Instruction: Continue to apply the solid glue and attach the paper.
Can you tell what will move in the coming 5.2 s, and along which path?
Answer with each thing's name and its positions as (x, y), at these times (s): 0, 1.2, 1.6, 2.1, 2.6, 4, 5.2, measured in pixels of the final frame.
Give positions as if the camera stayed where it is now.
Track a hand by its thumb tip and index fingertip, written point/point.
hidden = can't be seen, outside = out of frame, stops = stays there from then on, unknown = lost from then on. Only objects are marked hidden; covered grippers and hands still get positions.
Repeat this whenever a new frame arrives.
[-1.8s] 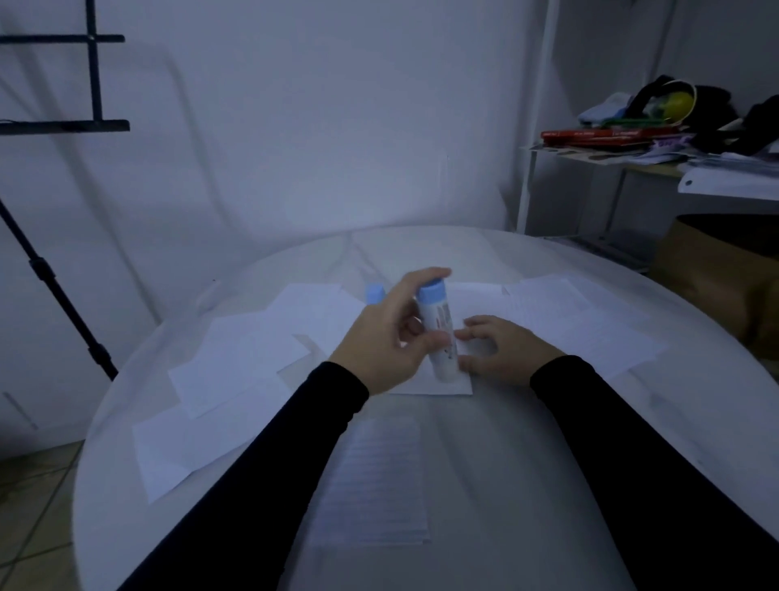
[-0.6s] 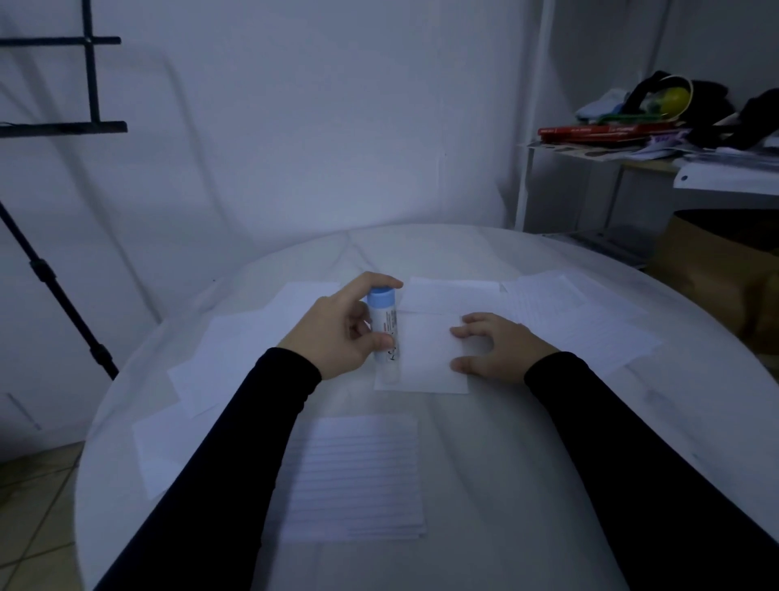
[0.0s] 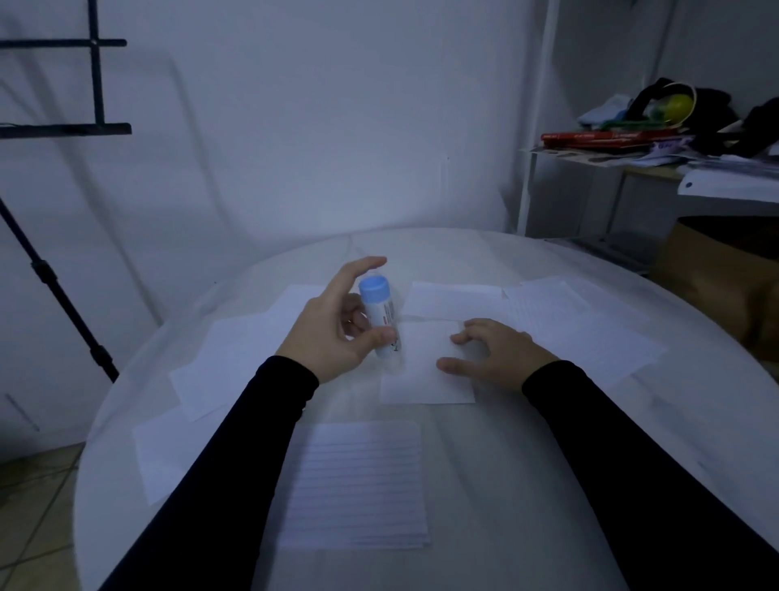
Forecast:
white glue stick with blue base: (381, 317) (390, 335) (387, 318) (393, 330) (392, 309) (368, 286) (467, 299)
blank white paper slip: (427, 362) (431, 361) (431, 364) (431, 363) (428, 354) (415, 370) (445, 373)
left hand: (392, 329)/(386, 265) (400, 353)/(401, 308) (396, 333)/(398, 289) (403, 346)/(402, 304) (402, 322)/(403, 282) (383, 292)/(367, 252) (477, 307)/(471, 263)
right hand: (438, 362)/(449, 336) (426, 379)/(447, 339) (425, 377)/(451, 336) (422, 380)/(437, 336) (421, 382)/(437, 339) (432, 375)/(410, 355) (466, 368)/(480, 336)

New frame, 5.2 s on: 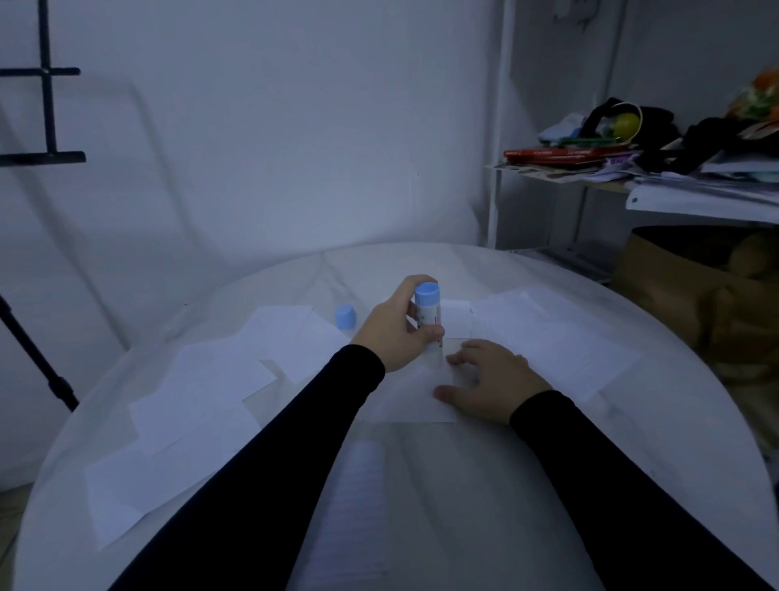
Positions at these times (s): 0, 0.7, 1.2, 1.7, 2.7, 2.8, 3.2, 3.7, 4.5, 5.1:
white glue stick with blue base: (430, 317) (371, 321) (345, 321) (319, 346) (308, 346) (308, 347) (303, 341) stops
blank white paper slip: (414, 390) (396, 390) (396, 390) (396, 390) (396, 390) (396, 390) (393, 391) (412, 389) (411, 394) (392, 411)
lined white paper slip: (555, 356) (555, 356) (555, 356) (555, 356) (555, 356) (555, 356) (531, 354) (528, 357) (473, 335) (401, 354)
left hand: (439, 324)/(432, 281) (380, 329)/(379, 286) (356, 329)/(353, 291) (302, 337)/(313, 318) (328, 361)/(305, 343) (333, 361)/(307, 332) (376, 393)/(365, 364) (394, 402)/(380, 377) (392, 382)/(380, 360) (381, 346)/(387, 346)
right hand: (431, 385)/(446, 351) (432, 387)/(446, 352) (433, 385)/(447, 351) (434, 385)/(446, 350) (431, 389)/(438, 354) (442, 368)/(449, 340) (494, 384)/(502, 338) (512, 376)/(516, 342) (475, 320)/(467, 289) (383, 353)/(394, 297)

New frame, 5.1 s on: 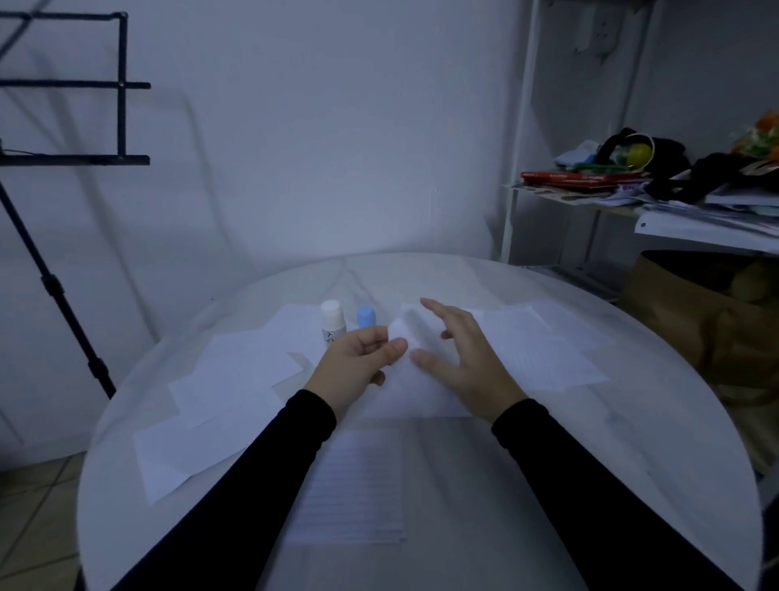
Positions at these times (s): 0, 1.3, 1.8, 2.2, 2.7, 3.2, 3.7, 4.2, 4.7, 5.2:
white glue stick with blue base: (333, 327) (333, 327) (333, 327) (333, 327) (333, 327) (333, 327) (333, 327) (333, 327) (333, 327) (352, 332)
lined white paper slip: (420, 353) (427, 387) (422, 388) (420, 390) (421, 387) (425, 389) (417, 388) stops
left hand: (405, 343)/(410, 343) (383, 361)/(375, 342) (400, 350)/(398, 330) (412, 375)/(382, 379) (425, 398)/(420, 368) (408, 396)/(401, 365) (380, 408)/(384, 400) (399, 393)/(394, 367) (361, 359)/(317, 363) (373, 348)/(352, 349)
right hand: (408, 347)/(418, 300) (461, 357)/(473, 356) (436, 358)/(439, 334) (428, 387)/(435, 357) (431, 402)/(424, 375) (449, 387)/(441, 375) (450, 403)/(453, 405) (455, 386)/(445, 363) (437, 380)/(458, 337) (437, 384)/(446, 334)

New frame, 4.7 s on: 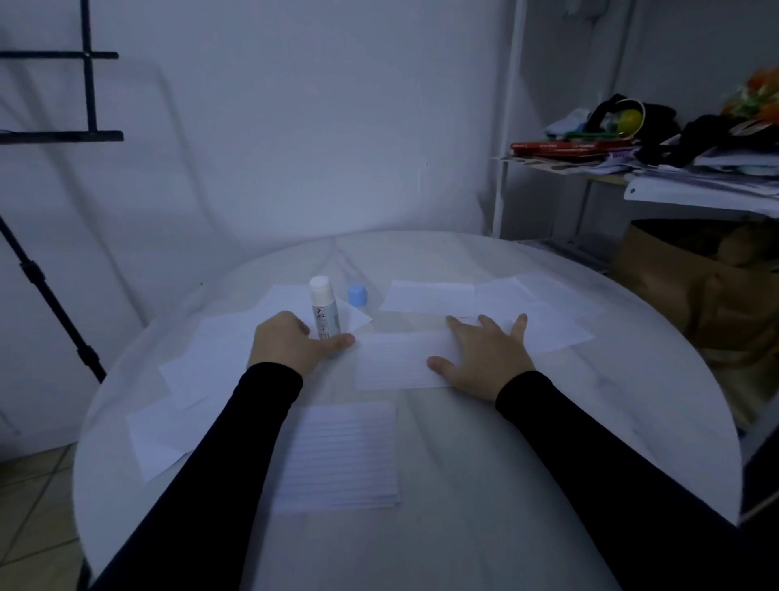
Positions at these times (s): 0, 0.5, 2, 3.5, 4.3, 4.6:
white glue stick with blue base: (325, 312) (342, 307) (344, 307) (401, 295) (345, 277) (352, 275)
lined white paper slip: (411, 361) (407, 355) (281, 463) (326, 419) stops
blank white paper slip: (309, 316) (309, 316) (309, 316) (368, 339) (367, 344) (368, 349)
left hand: (353, 335)/(308, 340) (365, 323)/(344, 325) (283, 417)/(265, 388) (365, 367)/(363, 343) (339, 283)/(334, 299) (349, 263)/(346, 274)
right hand: (429, 353)/(449, 310) (429, 356)/(438, 307) (358, 395)/(369, 372) (392, 309)/(402, 289) (393, 335)/(395, 314) (394, 354)/(392, 338)

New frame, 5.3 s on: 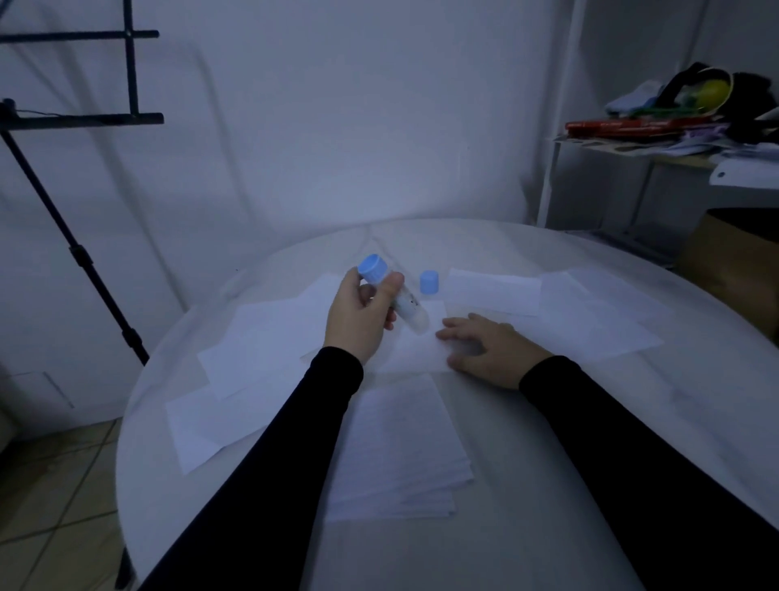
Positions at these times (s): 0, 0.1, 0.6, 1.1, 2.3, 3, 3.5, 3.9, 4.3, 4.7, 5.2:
white glue stick with blue base: (394, 294) (408, 303) (441, 323) (439, 325) (428, 321) (374, 317) (344, 265) (354, 276) (367, 289) (394, 289) (459, 286)
blank white paper slip: (410, 342) (411, 349) (417, 361) (417, 361) (417, 361) (417, 361) (411, 321) (441, 335) (421, 352) (440, 349) (461, 347)
left hand: (395, 273)/(389, 277) (412, 279)/(405, 274) (454, 306)/(444, 287) (454, 309)/(445, 288) (442, 305)/(436, 292) (386, 296)/(383, 287) (354, 255)/(337, 245) (363, 262)/(348, 254) (375, 272)/(359, 250) (405, 271)/(390, 252) (470, 267)/(454, 247)
right hand: (447, 355)/(434, 328) (448, 356)/(434, 327) (449, 347)/(433, 335) (441, 348)/(440, 345) (443, 347)/(437, 334) (444, 348)/(436, 336) (420, 340)/(434, 319) (457, 321)/(453, 306) (453, 354)/(412, 339) (461, 345)/(483, 317) (457, 347)/(475, 322)

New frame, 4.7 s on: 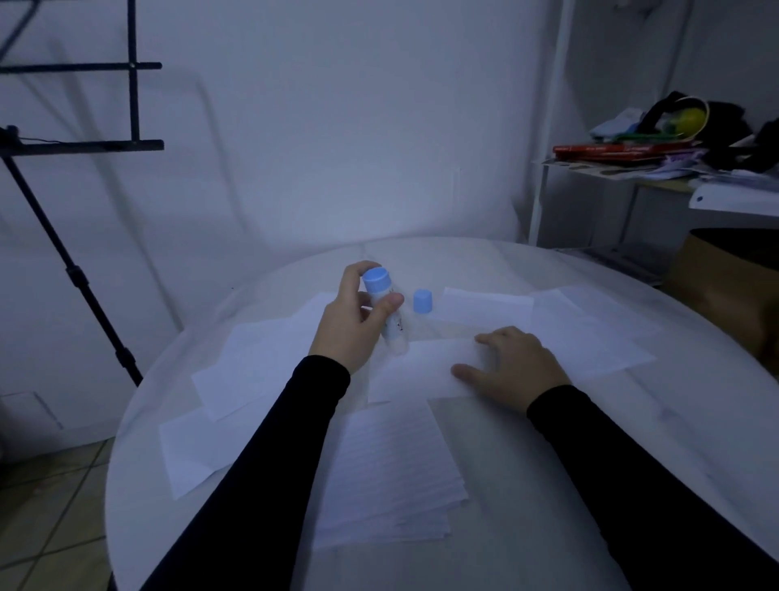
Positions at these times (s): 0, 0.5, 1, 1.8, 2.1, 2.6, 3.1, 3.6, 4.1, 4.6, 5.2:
white glue stick with blue base: (387, 311) (449, 307) (453, 307) (415, 311) (392, 315) (365, 318) (412, 322) (441, 332) (449, 334) (432, 332) (378, 330)
blank white paper slip: (432, 369) (456, 367) (435, 374) (435, 374) (435, 374) (435, 374) (447, 357) (458, 357) (446, 361) stops
left hand: (398, 292)/(383, 274) (461, 288)/(445, 268) (466, 291)/(452, 266) (427, 301)/(421, 273) (403, 307)/(398, 278) (378, 308)/(372, 278) (407, 288)/(391, 278) (455, 330)/(438, 283) (459, 342)/(456, 284) (441, 338)/(440, 282) (391, 335)/(383, 289)
right hand: (454, 364)/(476, 336) (450, 366)/(468, 341) (450, 366)/(465, 346) (451, 366)/(465, 346) (451, 368)/(465, 347) (451, 368)/(465, 347) (474, 354)/(466, 340) (461, 361)/(463, 336) stops

